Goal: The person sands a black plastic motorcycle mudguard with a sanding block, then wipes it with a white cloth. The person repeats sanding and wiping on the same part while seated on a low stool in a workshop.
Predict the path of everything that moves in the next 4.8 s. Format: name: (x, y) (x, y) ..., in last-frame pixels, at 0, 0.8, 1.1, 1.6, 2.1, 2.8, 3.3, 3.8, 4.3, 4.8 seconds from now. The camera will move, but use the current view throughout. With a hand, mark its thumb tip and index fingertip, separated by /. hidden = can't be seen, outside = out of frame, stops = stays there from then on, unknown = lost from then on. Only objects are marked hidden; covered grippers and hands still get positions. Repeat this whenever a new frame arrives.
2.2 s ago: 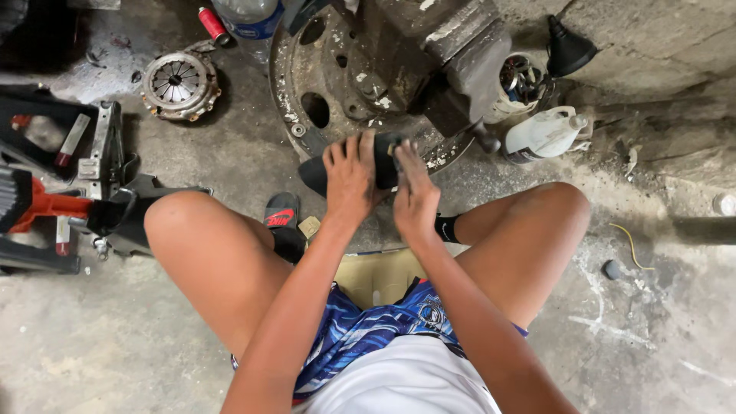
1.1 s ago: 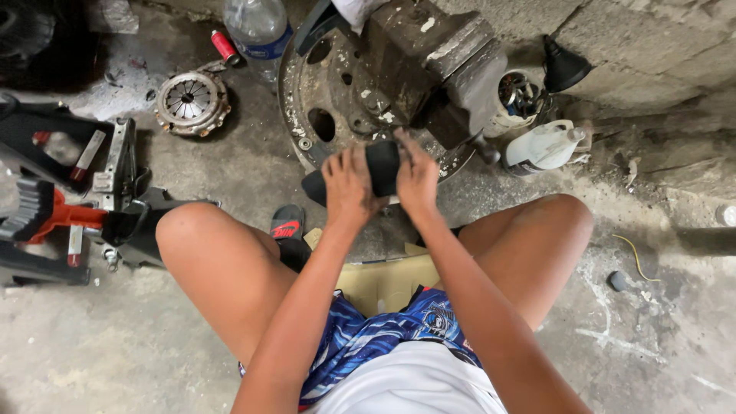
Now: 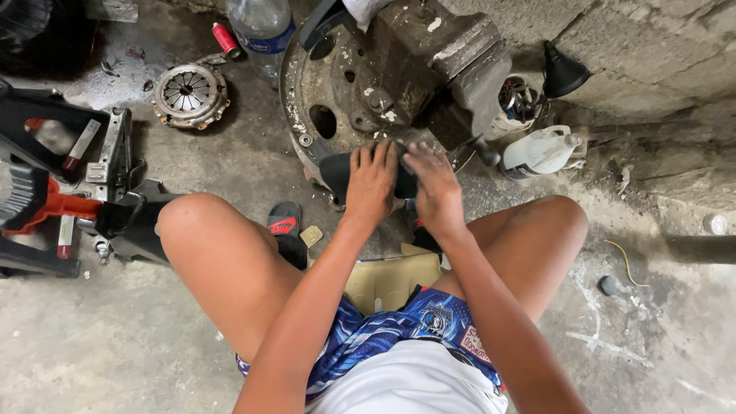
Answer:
black plastic mudguard: (370, 175) (376, 174) (373, 172) (365, 170) (357, 163) (364, 168) (364, 166) (372, 171) (396, 164) (420, 172)
tan sanding block: hidden (430, 158) (457, 166) (430, 183) (414, 175) (423, 177) (418, 180) (441, 172) (454, 159) (457, 161)
left hand: (399, 200)/(396, 138) (404, 202)/(399, 140) (397, 201)/(391, 138) (389, 195)/(373, 131) (383, 192)/(364, 129) (391, 198)/(377, 133) (390, 196)/(378, 133) (400, 204)/(390, 126) (458, 177)/(435, 140) (449, 161)/(449, 142)
right hand: (432, 184)/(412, 161) (429, 161)/(432, 161) (460, 169)/(455, 170) (427, 175)/(427, 174) (412, 167)/(410, 169) (422, 170)/(427, 185) (419, 174)/(430, 188) (442, 171)/(443, 182) (448, 168)/(457, 160) (482, 173)/(474, 163)

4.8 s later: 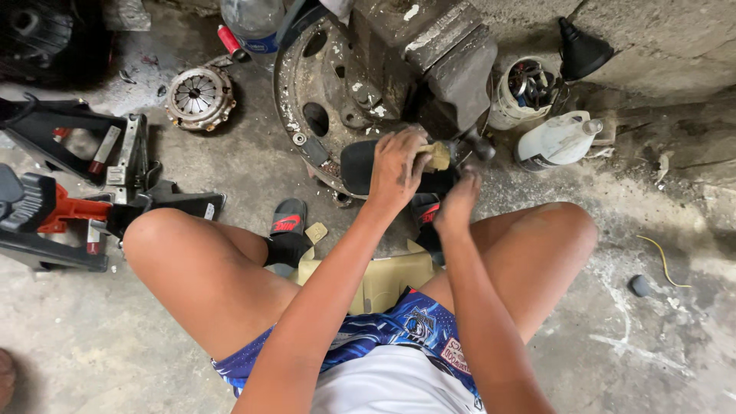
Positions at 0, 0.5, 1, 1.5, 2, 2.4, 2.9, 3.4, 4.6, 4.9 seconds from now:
tan sanding block: (435, 155) (439, 142) (456, 144) (454, 136) (470, 148) (445, 153) (346, 141) (337, 147) (380, 160) (352, 146)
left hand: (426, 156)/(424, 135) (434, 139)/(435, 126) (467, 162)/(465, 141) (430, 158)/(442, 134) (452, 166)/(465, 140) (431, 176)/(458, 150) (343, 154)/(349, 127) (343, 142)/(341, 137) (363, 176)/(384, 149) (351, 164)/(349, 137)
right hand: (471, 166)/(465, 155) (466, 148)/(444, 144) (470, 152)/(447, 148) (467, 149)/(445, 142) (467, 153)/(448, 142) (462, 155)/(444, 145) (464, 152)/(439, 151) (459, 156)/(443, 152) (465, 156)/(442, 156) (468, 157)/(446, 156)

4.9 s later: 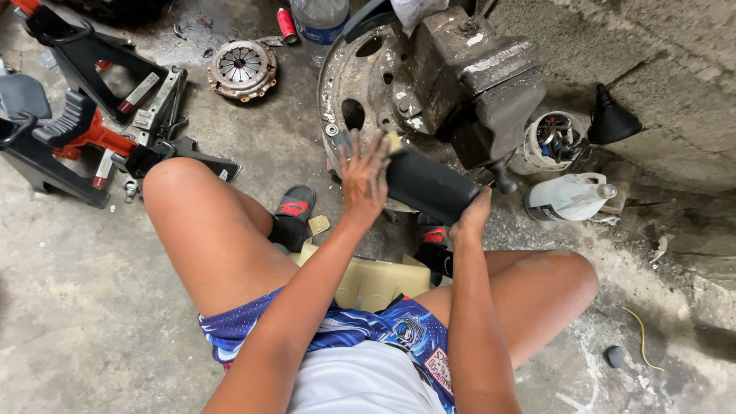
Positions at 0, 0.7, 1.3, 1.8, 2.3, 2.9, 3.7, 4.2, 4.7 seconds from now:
black plastic mudguard: (427, 184) (427, 176) (418, 180) (426, 177) (426, 170) stops
tan sanding block: (390, 144) (416, 160) (434, 177) (372, 160) (415, 195) (411, 193) (378, 158) (345, 148) (356, 141)
left hand: (384, 160)/(389, 134) (411, 178)/(427, 148) (418, 191)/(453, 184) (375, 171)/(374, 143) (413, 216)/(427, 186) (401, 207)/(428, 196) (372, 168)/(381, 142) (342, 161)/(340, 134) (351, 168)/(356, 140)
right hand: (490, 184)/(469, 178) (488, 182)/(468, 171) (486, 177)/(464, 169) (491, 183)/(472, 172) (490, 185)/(469, 166) (494, 183)/(473, 168) (493, 183)/(478, 174) (487, 179)/(472, 165) (487, 180)/(471, 162)

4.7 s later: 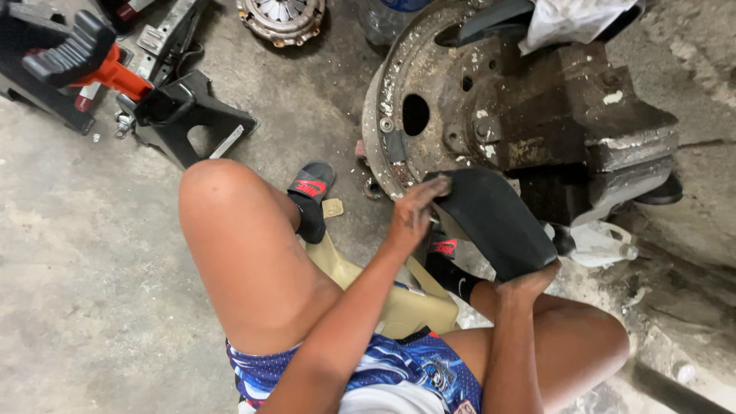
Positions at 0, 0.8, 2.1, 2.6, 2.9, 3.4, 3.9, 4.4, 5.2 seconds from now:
tan sanding block: (438, 185) hidden (452, 171) (456, 166) (487, 184) (514, 232) (442, 185) (470, 223) (403, 182)
left hand: (423, 211)/(440, 185) (411, 198)/(420, 178) (436, 187)/(455, 168) (441, 178)/(458, 162) (470, 208)/(496, 194) (493, 249)/(528, 240) (429, 206)/(445, 178) (453, 251)/(476, 226) (406, 203)/(413, 186)

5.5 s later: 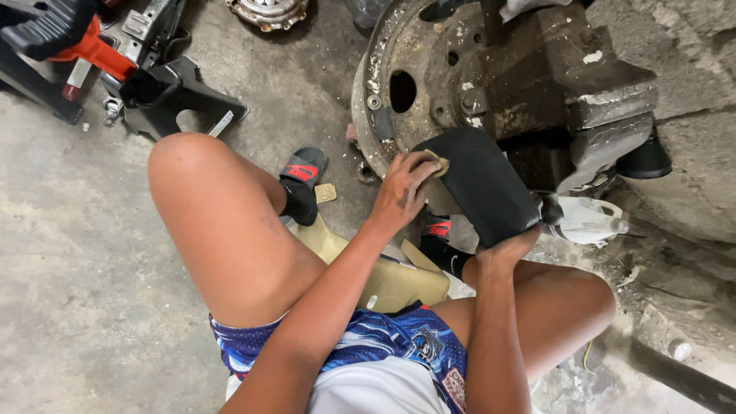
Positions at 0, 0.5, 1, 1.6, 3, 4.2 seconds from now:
tan sanding block: (432, 163) (432, 167) (437, 168) (428, 173) (448, 189) (426, 156)
left hand: (425, 183)/(437, 162) (423, 187)/(439, 169) (421, 196)/(444, 178) (419, 185)/(435, 173) (444, 203)/(457, 194) (420, 164)/(430, 158)
right hand: (542, 220)/(526, 192) (541, 220)/(524, 194) (535, 221)/(517, 196) (529, 221)/(512, 198) (534, 222)/(512, 195) (537, 226)/(521, 202)

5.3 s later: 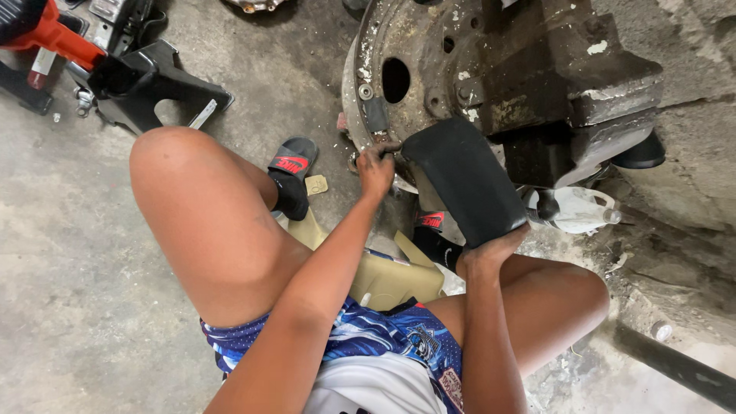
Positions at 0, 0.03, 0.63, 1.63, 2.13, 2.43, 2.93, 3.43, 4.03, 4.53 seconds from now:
tan sanding block: hidden hidden (420, 150) (473, 225) (444, 178) (435, 162) (435, 158) (404, 144) (410, 146) (415, 147)
left hand: (390, 149)/(398, 138) (389, 148)/(398, 137) (415, 160)/(425, 151) (467, 255)/(482, 246) (437, 205)/(454, 192) (430, 182)/(443, 175) (428, 164)/(438, 161) (397, 148)/(409, 144) (387, 151)/(398, 142) (408, 153)/(420, 149)

